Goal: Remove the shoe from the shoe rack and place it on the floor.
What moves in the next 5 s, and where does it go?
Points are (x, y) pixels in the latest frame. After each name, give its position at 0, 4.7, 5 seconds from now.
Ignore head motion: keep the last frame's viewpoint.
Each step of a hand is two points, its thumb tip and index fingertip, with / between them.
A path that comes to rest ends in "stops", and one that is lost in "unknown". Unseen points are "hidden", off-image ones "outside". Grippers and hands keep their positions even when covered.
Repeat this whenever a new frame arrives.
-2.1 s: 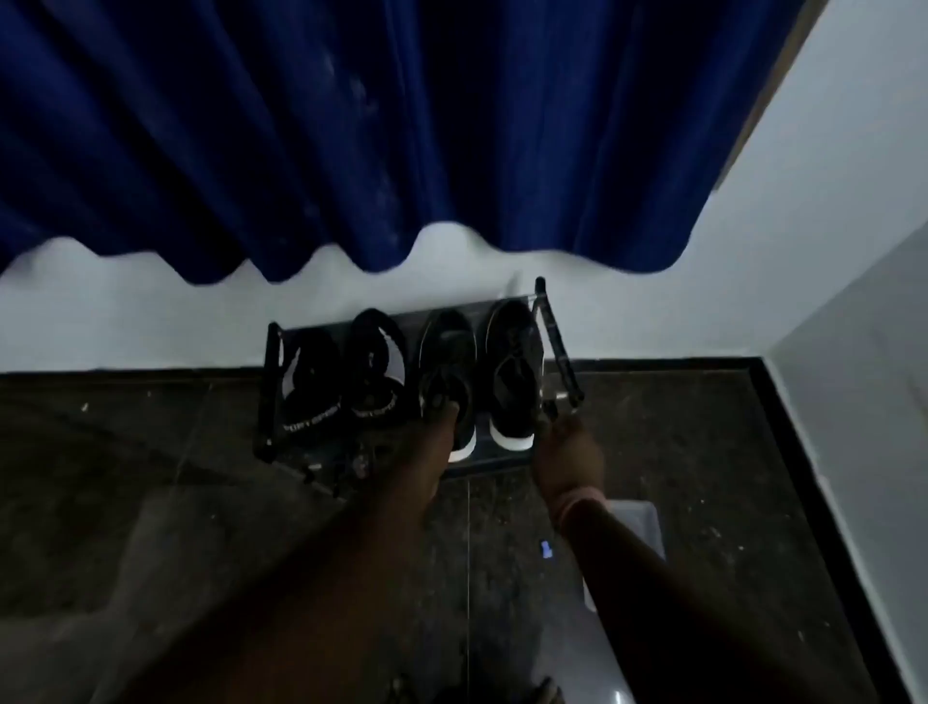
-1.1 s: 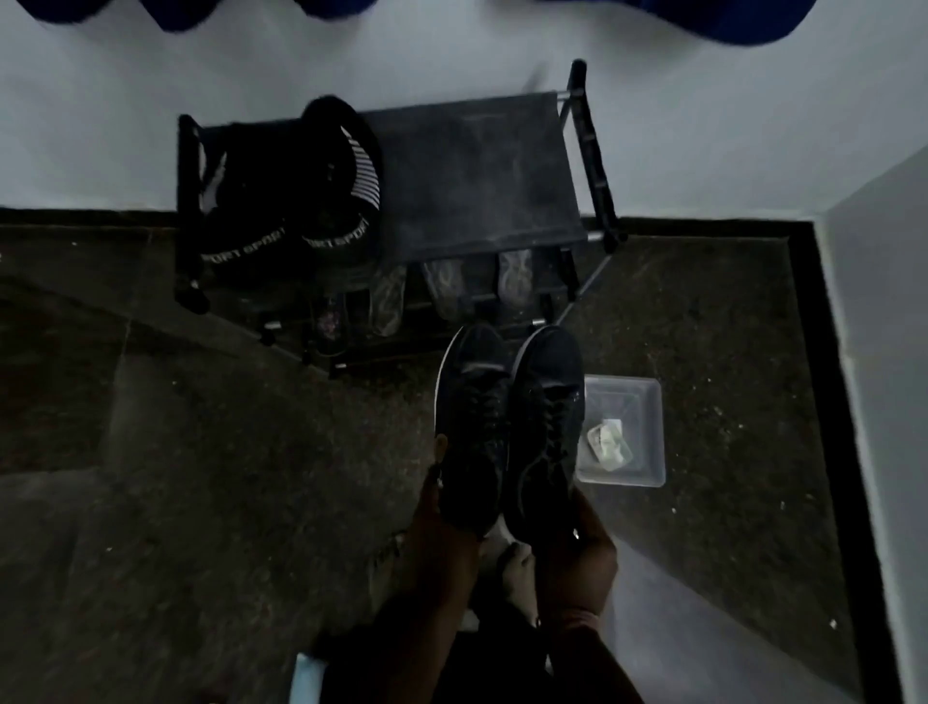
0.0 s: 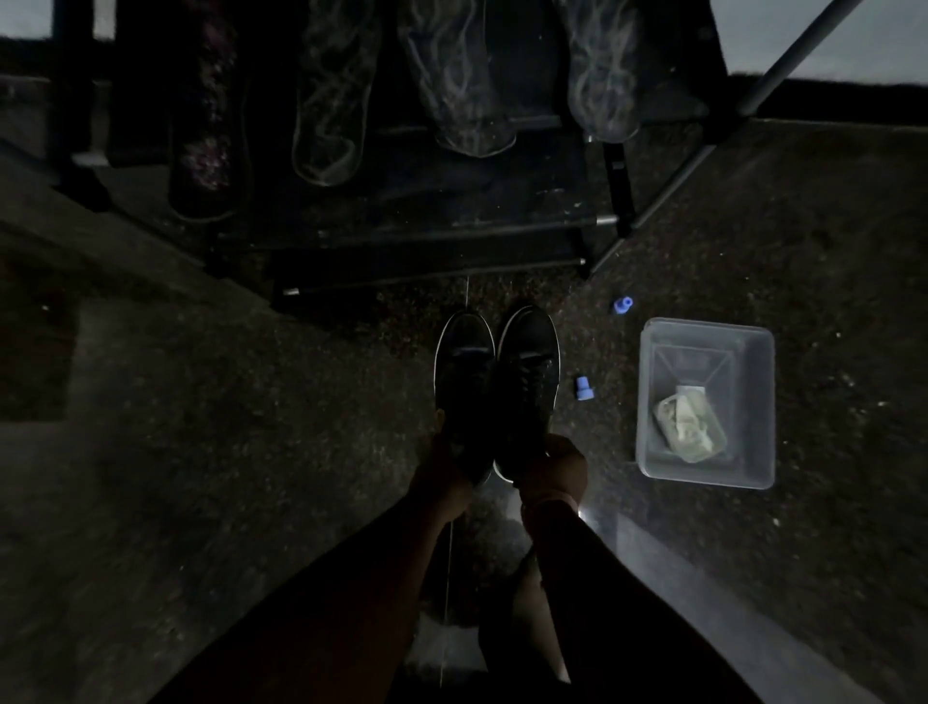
black sneaker with white sole: (464, 389) (452, 486) (452, 486)
black sneaker with white sole: (526, 389) (497, 569) (497, 569)
left hand: (479, 468)/(447, 427) (224, 511)/(223, 471) (302, 584)/(314, 542)
right hand: (512, 447)/(525, 443) (192, 608)/(235, 538) (328, 690)/(368, 604)

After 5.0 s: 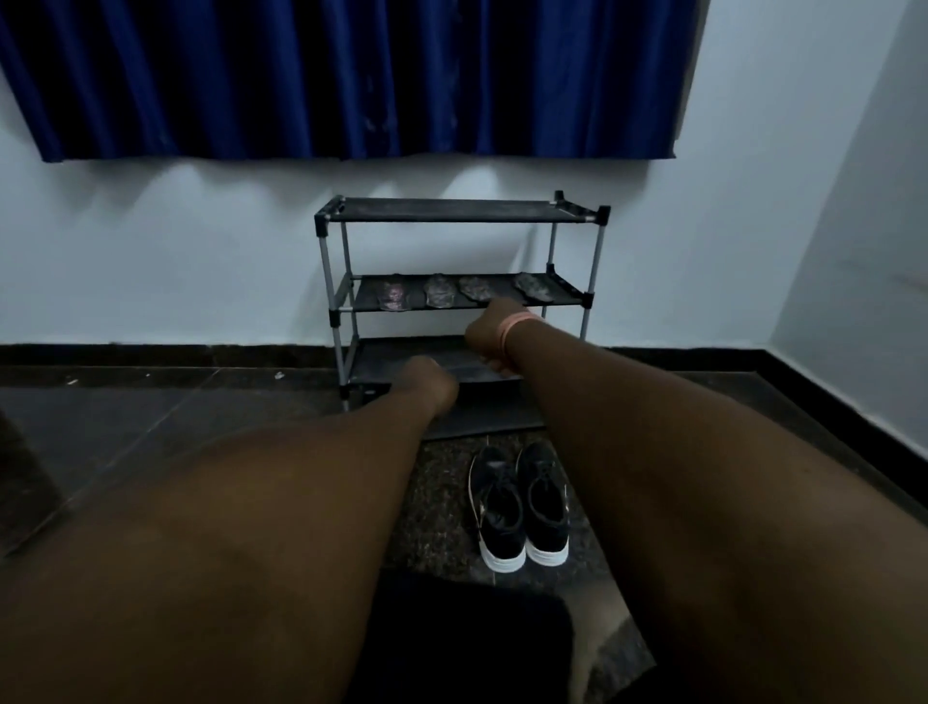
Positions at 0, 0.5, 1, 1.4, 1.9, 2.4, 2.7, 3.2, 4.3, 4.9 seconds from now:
black sneaker with white sole: (496, 508) (496, 508) (495, 501) (422, 491) (321, 524) (284, 490) (294, 521) stops
black sneaker with white sole: (544, 504) (544, 504) (537, 494) (468, 485) (370, 510) (341, 520) hidden hidden (344, 521) (344, 521)
dark insole with pink marks: (393, 295) (393, 295) (393, 295) (393, 295) (393, 295) (393, 295) (393, 295) (393, 295) (423, 470) (431, 478)
grey insole with white scribbles: (439, 290) (439, 290) (439, 290) (439, 290) (439, 290) (439, 290) (439, 290) (439, 290) (464, 445) (463, 487)
left hand: (440, 378)/(438, 387) (470, 439)/(475, 451) (499, 505)/(475, 505) (413, 496)/(397, 498) (310, 515)/(303, 522) (304, 483)/(292, 485) (367, 414)/(371, 407) (377, 297)/(380, 329) (424, 513)/(421, 518) unknown
right hand: (473, 336)/(481, 339) (511, 424)/(520, 431) (537, 486)/(556, 492) (479, 485)/(486, 490) (381, 504)/(388, 498) (350, 503)/(344, 492) (409, 415)/(404, 415) (447, 299)/(450, 309) (473, 492)/(477, 481) unknown

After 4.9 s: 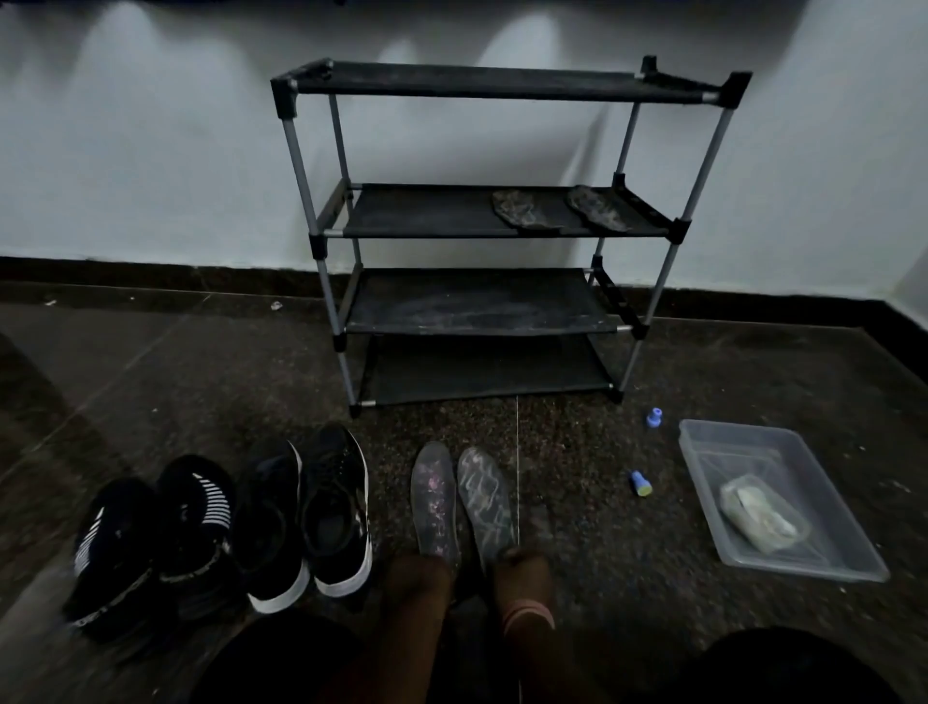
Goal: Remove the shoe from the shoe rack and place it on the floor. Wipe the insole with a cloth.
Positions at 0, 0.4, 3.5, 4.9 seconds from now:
dark insole with pink marks: (436, 489) (436, 514) stops
grey insole with white scribbles: (486, 470) (485, 500) stops

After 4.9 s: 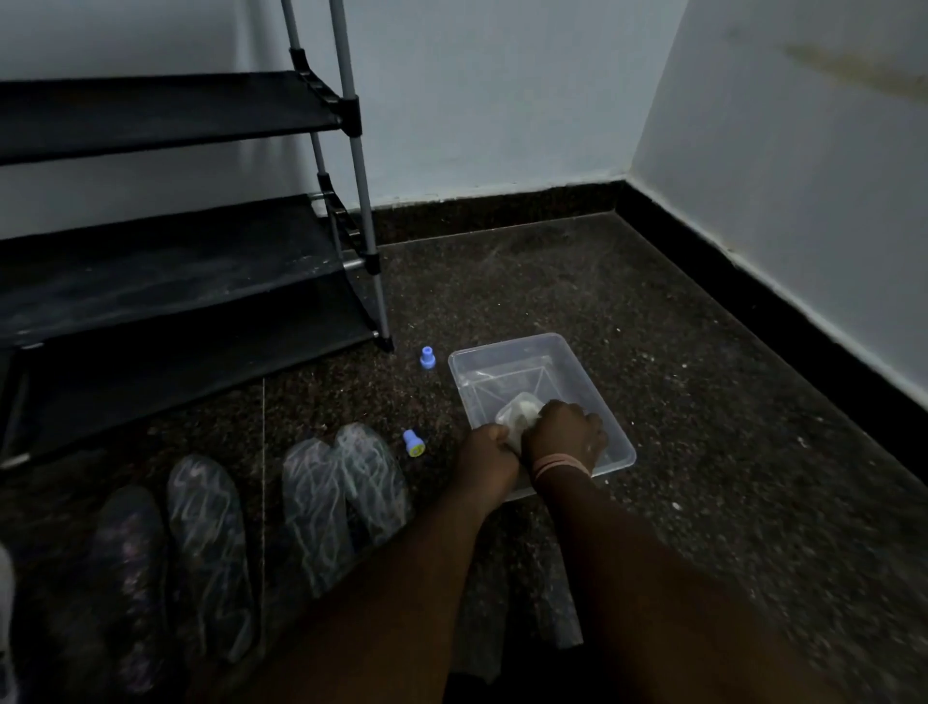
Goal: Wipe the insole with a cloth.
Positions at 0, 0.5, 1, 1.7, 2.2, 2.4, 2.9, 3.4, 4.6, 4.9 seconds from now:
grey insole with white and green scribbles: (374, 483) (374, 483) (374, 483) (370, 504) (353, 492) (302, 518) (314, 476) (296, 478) (275, 477) (296, 459)
small white cloth: (525, 421) (487, 385) (403, 502) (391, 516) (384, 500) (354, 485) (262, 552) (239, 555) (225, 563) (243, 521)
left hand: (507, 452)/(510, 432) (432, 501)/(438, 488) (374, 603)/(376, 590) (348, 589)/(346, 583) (347, 555)/(356, 526) (292, 581)/(302, 543) (247, 537)/(282, 497) (234, 513)/(302, 502) (220, 512)/(285, 502) (240, 505)/(297, 493)
right hand: (542, 422)/(546, 419) (494, 385)/(490, 381) (410, 486)/(427, 478) (393, 499)/(416, 495) (388, 495)/(409, 479) (375, 503)/(341, 490) (284, 562)/(246, 549) (261, 570)/(250, 571) (226, 571)/(208, 572) (254, 538)/(244, 534)

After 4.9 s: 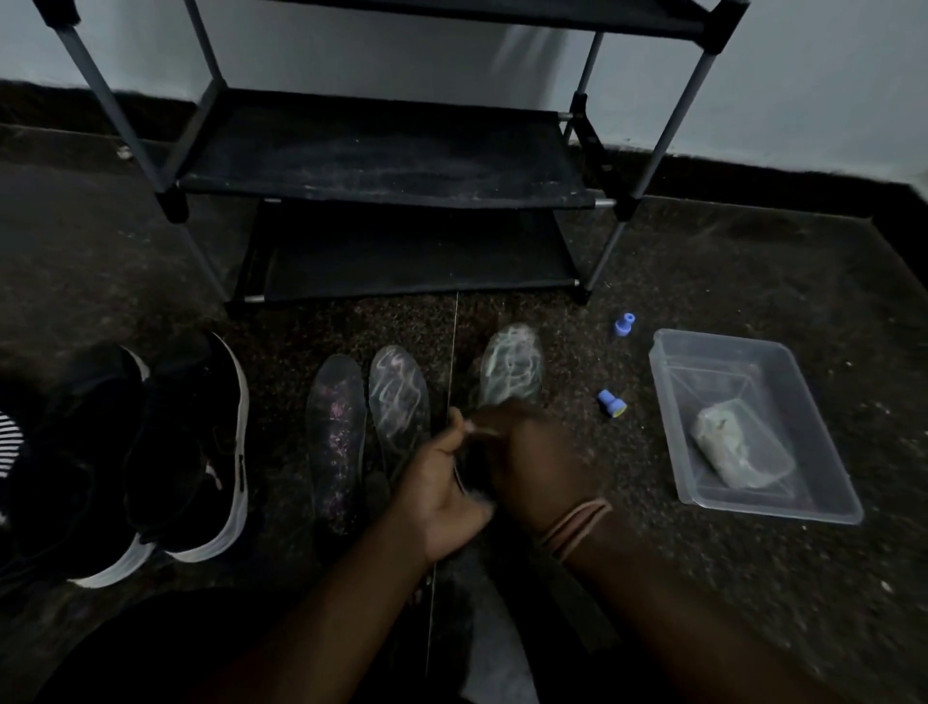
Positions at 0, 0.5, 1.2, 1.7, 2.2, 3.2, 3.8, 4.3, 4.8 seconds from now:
grey insole with white and green scribbles: (505, 385) (515, 373) (528, 396) (517, 369) (498, 381) (473, 360) (515, 372) (493, 398) (488, 375)
small white cloth: (470, 428) (490, 412) (516, 391) (466, 406) hidden hidden (461, 444) (514, 423) (468, 443)
left hand: (464, 412)/(504, 419) (468, 402)/(505, 401) (481, 415)/(518, 412) (444, 397)/(495, 401) (444, 396)/(488, 398) (441, 390)/(468, 374) (466, 401)/(491, 398) (479, 436)/(507, 412) (461, 397)/(501, 415)
right hand: (479, 448)/(466, 440) (491, 436)/(476, 419) (518, 423)/(513, 411) (466, 431)/(458, 420) (444, 471)/(425, 463) (458, 439)/(448, 429) (456, 454)/(451, 451) (526, 398)/(517, 400) (459, 457)/(444, 449)

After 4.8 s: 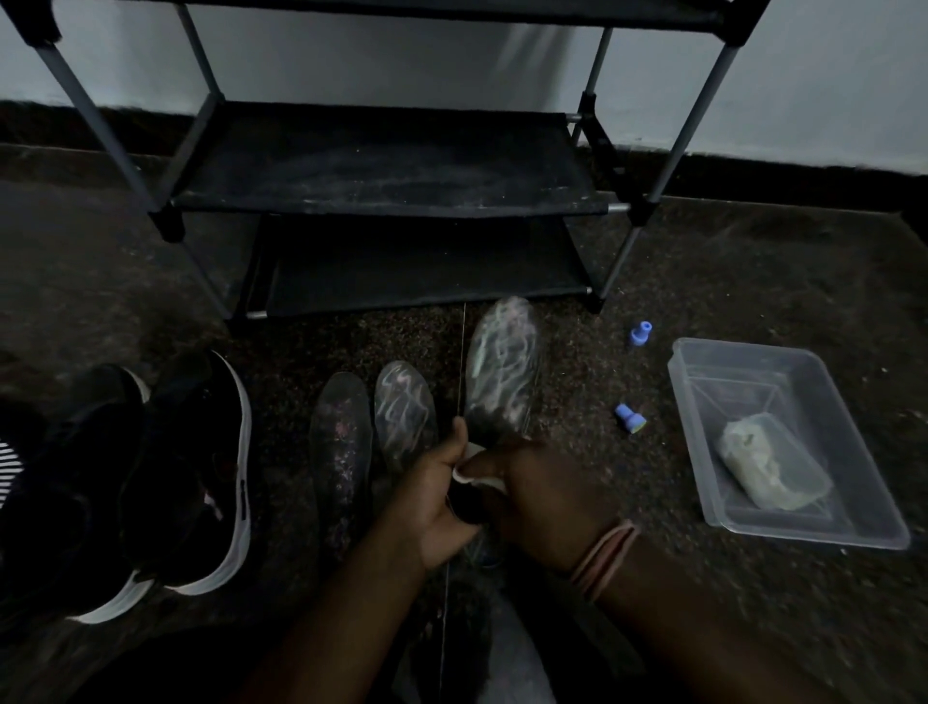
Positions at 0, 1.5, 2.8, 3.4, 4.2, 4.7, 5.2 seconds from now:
grey insole with white and green scribbles: (497, 395) (485, 396) (473, 426) (479, 437) (494, 444) (488, 420) (498, 478)
small white cloth: (477, 470) (471, 413) (502, 396) hidden hidden (478, 459) (522, 422)
left hand: (469, 419)/(513, 436) (493, 495)/(523, 420) (456, 391)/(509, 394) (437, 401)/(522, 421) (455, 409)/(514, 415) (454, 403)/(513, 415) (464, 411)/(522, 412)
right hand: (468, 486)/(452, 477) (477, 466)/(460, 434) (510, 451)/(482, 418) (492, 451)/(485, 429) (505, 433)/(492, 432) (466, 452)/(456, 461) (528, 426)/(516, 429)

